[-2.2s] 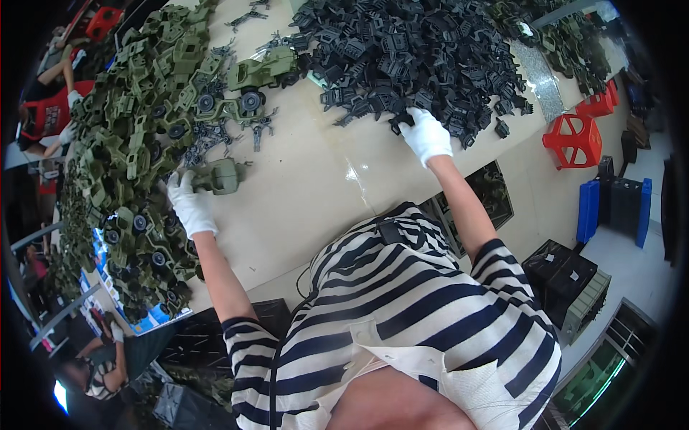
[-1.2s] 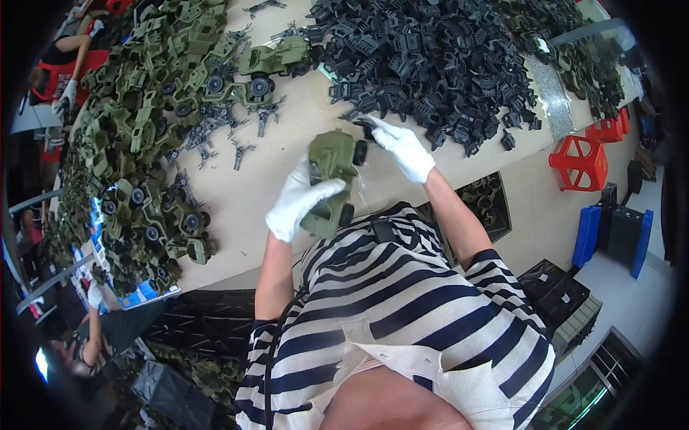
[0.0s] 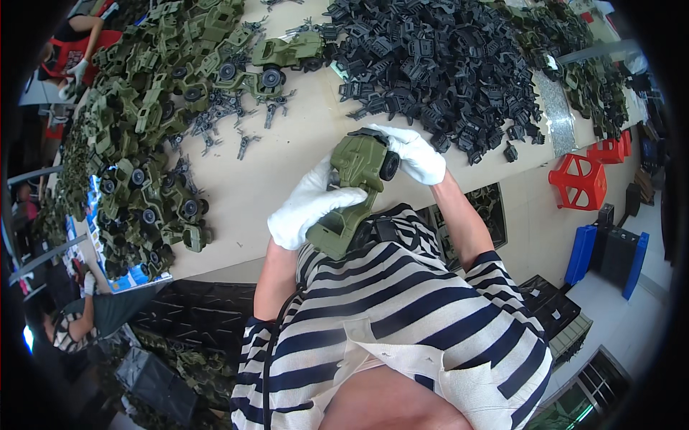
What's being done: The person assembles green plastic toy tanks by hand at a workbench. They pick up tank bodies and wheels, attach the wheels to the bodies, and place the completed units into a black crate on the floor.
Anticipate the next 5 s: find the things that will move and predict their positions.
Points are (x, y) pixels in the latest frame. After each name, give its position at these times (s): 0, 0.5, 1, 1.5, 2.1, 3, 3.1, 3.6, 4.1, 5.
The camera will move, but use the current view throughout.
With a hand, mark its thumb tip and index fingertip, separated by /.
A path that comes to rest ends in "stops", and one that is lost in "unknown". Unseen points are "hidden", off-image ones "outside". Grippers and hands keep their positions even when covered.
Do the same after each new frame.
green toy vehicle: (351, 191) (356, 194) (363, 199) (385, 192) (393, 174) hidden hidden hidden hidden hidden
black plastic grille piece: (368, 135) (347, 139) (363, 143) (402, 141) hidden hidden hidden hidden hidden hidden
green toy vehicle: (253, 83) (253, 83) (253, 83) (256, 78) (293, 126) (323, 172) (323, 171) (323, 172) (314, 172) (306, 214)
black plastic grille piece: hidden hidden hidden hidden hidden hidden (370, 110) (372, 141) (379, 136) (352, 119)
left hand: (363, 195)/(358, 152) (360, 185)/(328, 130) (364, 156)/(356, 137) (253, 68)/(256, 85) (305, 152)/(287, 135) (326, 161)/(286, 159) (336, 153)/(293, 154) (337, 154)/(288, 161) (324, 147)/(298, 140) (324, 176)/(319, 144)
right hand: (389, 141)/(366, 128) (365, 141)/(349, 127) (377, 149)/(374, 137) (403, 155)/(415, 143) (429, 129)/(404, 124) (370, 118)/(363, 98) (373, 118)/(366, 108) (374, 139)/(370, 121) (384, 144)/(383, 125) (364, 123)/(351, 112)

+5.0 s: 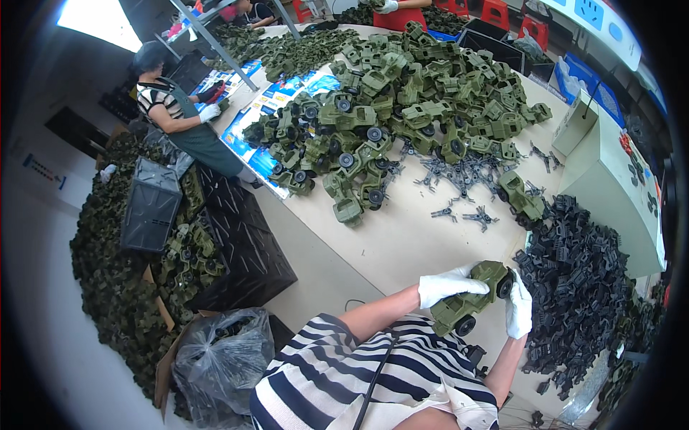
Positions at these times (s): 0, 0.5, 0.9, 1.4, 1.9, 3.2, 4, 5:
black plastic grille piece: (510, 275) (509, 283) (507, 277) (503, 277) (505, 275) (495, 274) hidden hidden
green toy vehicle: (350, 199) (350, 199) (350, 199) (350, 199) (350, 199) (350, 199) (353, 186) (400, 260)
left hand: (487, 290)/(494, 270) (488, 293)/(496, 270) (483, 307)/(491, 275) (486, 310)/(493, 277) (493, 304)/(502, 274) (487, 274)/(489, 271) (369, 211)/(354, 187) (410, 263)/(393, 237)
right hand: (515, 285)/(512, 271) (515, 290)/(509, 278) (516, 289)/(508, 270) (511, 288)/(504, 272) (518, 281)/(507, 275) (497, 282)/(499, 272) (514, 399)/(517, 396) (525, 263)/(527, 255)

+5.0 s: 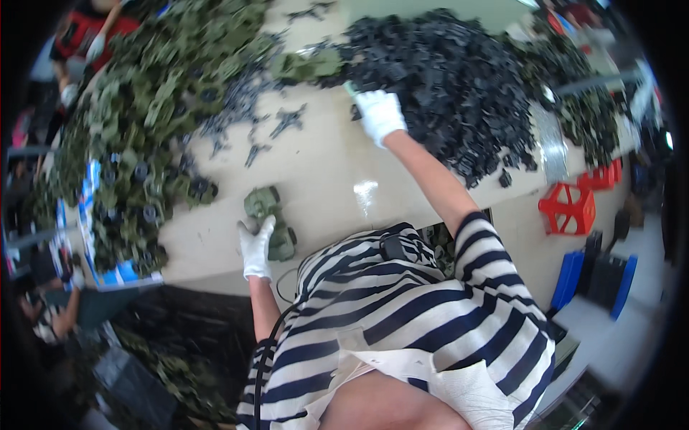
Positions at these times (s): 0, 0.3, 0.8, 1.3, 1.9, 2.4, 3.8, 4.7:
green toy vehicle: (270, 223) (267, 222) (292, 208) (296, 215) (334, 218) (333, 215) (484, 204) hidden
black plastic grille piece: (356, 111) (336, 148) (350, 164) (347, 170) (340, 156) (342, 153) hidden hidden
green toy vehicle: (189, 187) (189, 187) (189, 187) (189, 187) (189, 187) (189, 187) (191, 193) (328, 181)
left hand: (274, 221)/(245, 216) (279, 219)/(263, 205) (300, 201)/(294, 188) (300, 209)/(297, 192) (344, 208)/(338, 181) (347, 205)/(343, 182) (203, 182)/(182, 191) (298, 200)/(285, 171)
right hand: (365, 110)/(361, 101) (345, 154)/(340, 140) (364, 174)/(350, 156) (348, 177)/(352, 156) (358, 156)/(338, 149) (360, 155)/(338, 147) (501, 174)/(498, 172) (412, 161)/(410, 145)

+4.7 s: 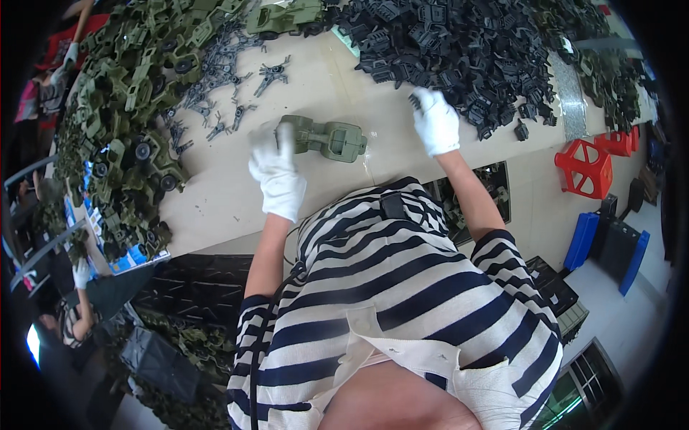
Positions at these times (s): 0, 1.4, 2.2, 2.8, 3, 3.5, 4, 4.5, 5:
green toy vehicle: (320, 138) (303, 188) (307, 193) (311, 187) (316, 176) (303, 195) (286, 177) (435, 199) hidden
black plastic grille piece: (417, 102) (339, 105) (334, 110) (333, 115) (329, 108) (305, 125) (281, 109) (451, 150) hidden
left hand: (293, 158)/(275, 128) (332, 161)/(323, 124) (337, 173)/(316, 123) (343, 173)/(318, 121) (347, 159)/(309, 114) (304, 143)/(296, 119) (279, 126)/(271, 108) (194, 141)/(180, 134) (195, 144)/(181, 136)
right hand: (418, 110)/(415, 93) (348, 109)/(343, 99) (350, 113)/(332, 103) (352, 118)/(334, 109) (343, 101)/(327, 103) (322, 137)/(309, 115) (309, 139)/(313, 111) (442, 193)/(423, 184) (493, 233)/(479, 232)

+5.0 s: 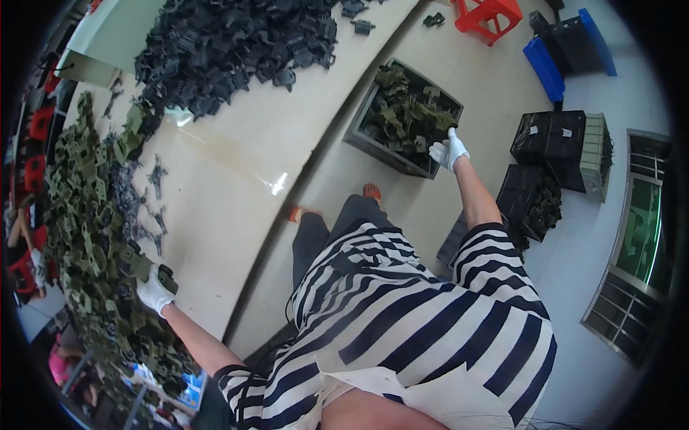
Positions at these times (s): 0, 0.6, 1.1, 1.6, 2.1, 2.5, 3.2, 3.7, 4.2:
green toy vehicle: (152, 273) (213, 244) (200, 249) (200, 259) (200, 268) (272, 288) (243, 261) (240, 259) (216, 278)
green toy vehicle: hidden hidden (294, 155) (306, 157) (397, 163) hidden hidden hidden hidden
left hand: (155, 266)/(144, 269) (221, 266)/(205, 256) (204, 268)/(194, 263) unknown
right hand: (446, 127)/(437, 139) (391, 180)/(394, 184) (322, 161)/(317, 153) (307, 156)/(303, 150) (384, 165)/(394, 154) (399, 154)/(399, 142) (256, 210)/(238, 207) (212, 235)/(207, 231) (181, 252)/(183, 250)

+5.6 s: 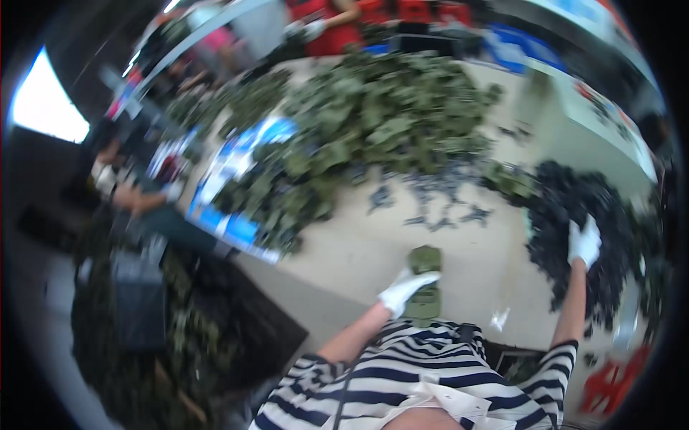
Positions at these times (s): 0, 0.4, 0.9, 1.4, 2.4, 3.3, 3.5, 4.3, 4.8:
green toy vehicle: (424, 284) (410, 286) (416, 284) (413, 287) (407, 288) (441, 294) stops
black plastic grille piece: hidden hidden hidden (547, 226) (477, 275) (461, 249) (463, 253) (473, 240) (467, 254)
left hand: (437, 276)/(434, 271) (422, 274)/(418, 266) (429, 274)/(425, 262) (425, 274)/(427, 269) (415, 275)/(417, 270) (456, 293)/(462, 263) (457, 294)/(461, 266) (465, 287)/(468, 266) (461, 293)/(465, 268)
right hand: (575, 221)/(592, 213) (598, 208)/(599, 208) (597, 210)/(593, 212) (557, 228)/(553, 225) (481, 287)/(473, 267) (473, 256)/(460, 243) (474, 260)/(460, 247) (484, 251)/(474, 236) (478, 260)/(465, 248)

